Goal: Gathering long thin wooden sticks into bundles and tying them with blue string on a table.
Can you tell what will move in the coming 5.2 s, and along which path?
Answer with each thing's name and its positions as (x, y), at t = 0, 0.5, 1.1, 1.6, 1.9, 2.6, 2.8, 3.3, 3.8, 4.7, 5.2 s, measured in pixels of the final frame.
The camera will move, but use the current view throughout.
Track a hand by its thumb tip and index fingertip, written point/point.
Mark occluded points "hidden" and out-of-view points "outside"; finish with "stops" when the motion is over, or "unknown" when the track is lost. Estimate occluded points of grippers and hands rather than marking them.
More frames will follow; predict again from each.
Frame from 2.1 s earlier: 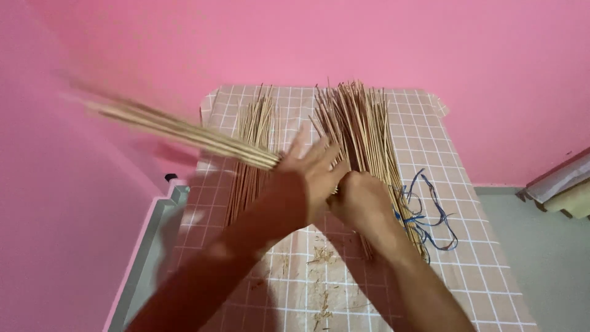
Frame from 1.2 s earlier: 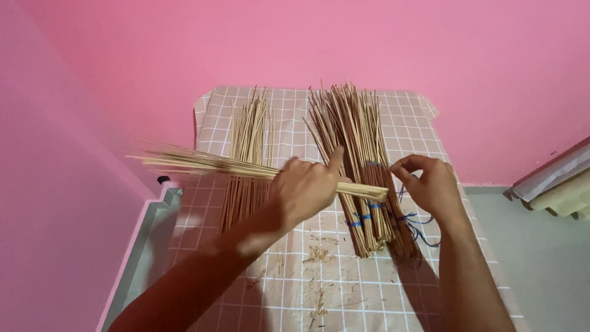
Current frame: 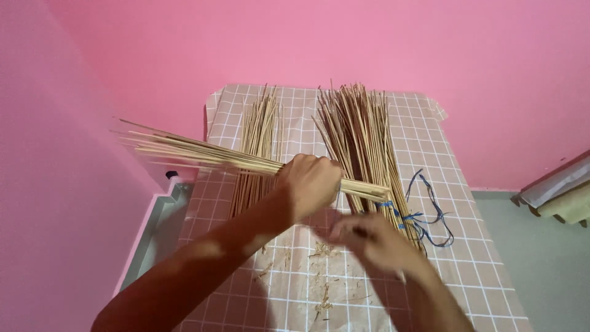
bundle of thin wooden sticks: (263, 166) (244, 169) (268, 158) (350, 162) (340, 170) (331, 189) (323, 194) stops
piece of blue string: (337, 207) (340, 196) (360, 182) (390, 182) (378, 194) (358, 214) (350, 225) (349, 228) (350, 233) (347, 237) (345, 234)
left hand: (320, 178)/(320, 184) (327, 193)/(318, 194) (341, 177)/(334, 178) (379, 181)/(390, 170) (369, 190)/(374, 179) (353, 210)/(350, 176) (351, 216)/(359, 180) (347, 224)/(352, 216) (349, 227)/(350, 222) (344, 226)/(344, 224) (343, 224)/(341, 222)
right hand: (342, 235)/(332, 239) (339, 224)/(330, 233) (357, 198)/(351, 193) (411, 186)/(406, 183) (391, 190)/(389, 182) (369, 220)/(362, 198) (361, 229)/(349, 209) (361, 228)/(355, 221) (359, 232)/(357, 224) (359, 240)/(353, 231) (358, 236)/(353, 228)

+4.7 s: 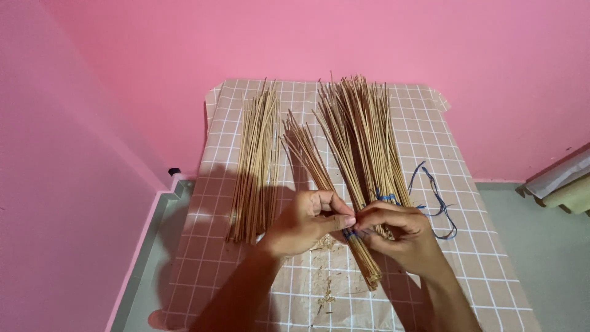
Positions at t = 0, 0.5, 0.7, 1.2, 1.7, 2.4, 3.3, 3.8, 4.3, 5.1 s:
bundle of thin wooden sticks: (326, 187) (325, 188) (324, 188) (323, 182) (319, 183) (322, 188) (325, 182) (341, 181) (359, 159) (359, 162)
piece of blue string: (351, 232) (349, 230) (348, 231) (350, 223) (345, 224) (346, 231) (347, 222) (370, 229) hidden hidden
left hand: (349, 222)/(349, 220) (347, 220)/(346, 217) (347, 223)/(347, 220) (344, 225)/(342, 223) (345, 224)/(340, 223) (344, 232)/(342, 228) (326, 230)/(324, 231) (326, 238)/(320, 207) (276, 187)/(255, 169) (245, 173)/(236, 175)
right hand: (364, 235)/(357, 227) (363, 231)/(358, 223) (359, 232)/(357, 221) (360, 226)/(358, 213) (352, 222)/(342, 215) (351, 229)/(340, 223) (368, 209)/(367, 220) (374, 242)/(360, 215) (352, 206)/(359, 174) (345, 211)/(348, 190)

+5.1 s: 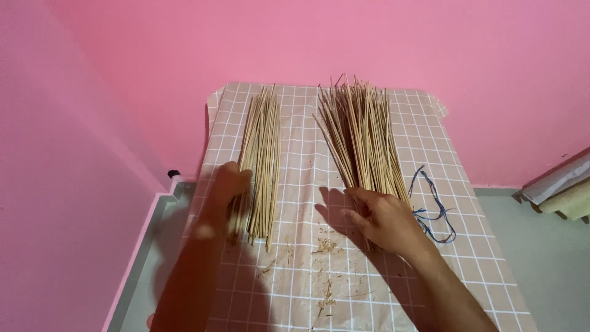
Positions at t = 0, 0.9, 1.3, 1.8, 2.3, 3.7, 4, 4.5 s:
bundle of thin wooden sticks: (249, 168) (249, 80) (411, 112) (435, 194) (435, 184) (331, 89) (326, 94) (320, 95)
left hand: (246, 173)/(237, 174) (271, 145)/(251, 137) (349, 196)/(348, 182) (344, 229)/(337, 214) (355, 244)/(347, 212) (336, 167)/(341, 168) (332, 168)/(338, 169) (331, 180)/(305, 169)
right hand: (347, 213)/(350, 192) (323, 193)/(328, 156) (330, 157)/(335, 183) (342, 197)/(334, 201) (347, 201)/(343, 193) (342, 157)/(335, 155) (342, 161)/(336, 163) (351, 165)/(340, 165)

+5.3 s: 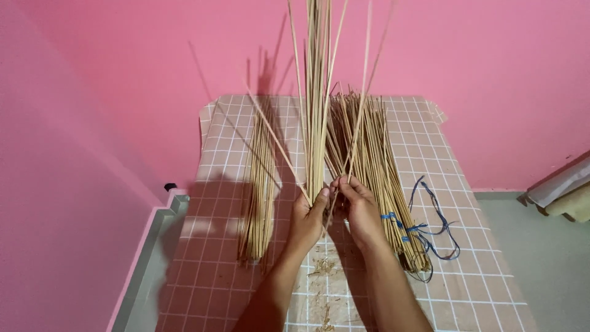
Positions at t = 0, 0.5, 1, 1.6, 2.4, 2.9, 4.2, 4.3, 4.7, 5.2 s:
bundle of thin wooden sticks: (316, 111) (321, 113) (321, 117) (319, 116) (319, 113) (314, 117) (320, 121) (327, 121) (318, 118) (335, 96)
left hand: (326, 190)/(331, 190) (324, 191)/(318, 180) (332, 196)/(332, 192) (328, 195)/(331, 200) (336, 189)/(334, 188) (329, 192)/(335, 193) (331, 203)/(303, 191) (330, 203)/(320, 194) (324, 191)/(327, 194) (326, 163)/(330, 162)
right hand: (344, 180)/(334, 185) (351, 179)/(336, 182) (344, 181)/(334, 187) (352, 179)/(339, 187) (349, 174)/(338, 180) (343, 179)/(335, 187) (338, 186)/(331, 191) (337, 186)/(329, 192) (360, 166)/(350, 181) (344, 154)/(336, 162)

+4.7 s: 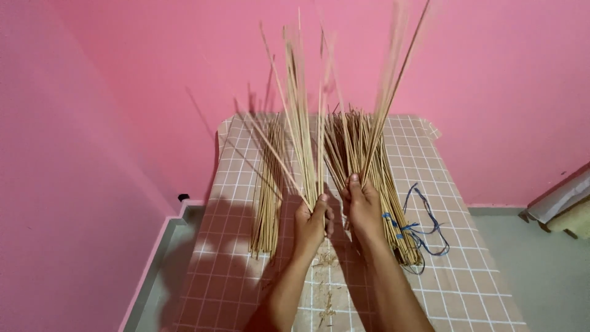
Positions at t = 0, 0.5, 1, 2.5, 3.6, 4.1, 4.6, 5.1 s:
bundle of thin wooden sticks: (318, 134) (332, 116) (346, 116) (403, 125) (368, 119) (392, 115) (368, 117) (369, 117)
left hand: (324, 198)/(327, 202) (325, 173)/(329, 173) (332, 174)/(327, 171) (309, 175)/(323, 182) (334, 186)/(323, 168) (322, 178)/(327, 178) (323, 182)/(328, 181) (328, 185)/(327, 179)
right hand: (355, 175)/(346, 189) (341, 165)/(334, 172) (339, 166)/(333, 171) (355, 163)/(345, 175) (333, 173)/(329, 174) (349, 164)/(340, 172) (339, 172)/(332, 174) (336, 173)/(331, 174)

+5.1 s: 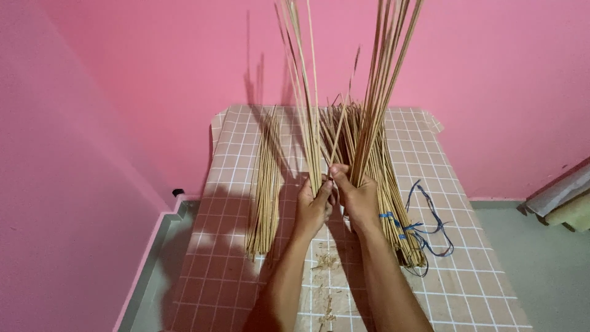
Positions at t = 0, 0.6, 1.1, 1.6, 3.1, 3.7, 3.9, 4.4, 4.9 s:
bundle of thin wooden sticks: (373, 111) (377, 109) (369, 109) (382, 109) (373, 107) (369, 105) (397, 105) (365, 102) (382, 105)
left hand: (329, 182)/(327, 175) (327, 182)/(329, 179) (331, 185)/(331, 173) (326, 183)/(333, 182) (321, 180)/(331, 183) (321, 180)/(332, 182) (320, 182)/(330, 184) (323, 183)/(333, 183) (334, 191)/(337, 184)
right hand: (337, 170)/(332, 171) (345, 167)/(338, 170) (333, 175)/(328, 175) (347, 164)/(340, 172) (346, 167)/(337, 172) (343, 167)/(338, 178) (351, 164)/(342, 175) (339, 169)/(333, 174) (340, 173)/(341, 168)

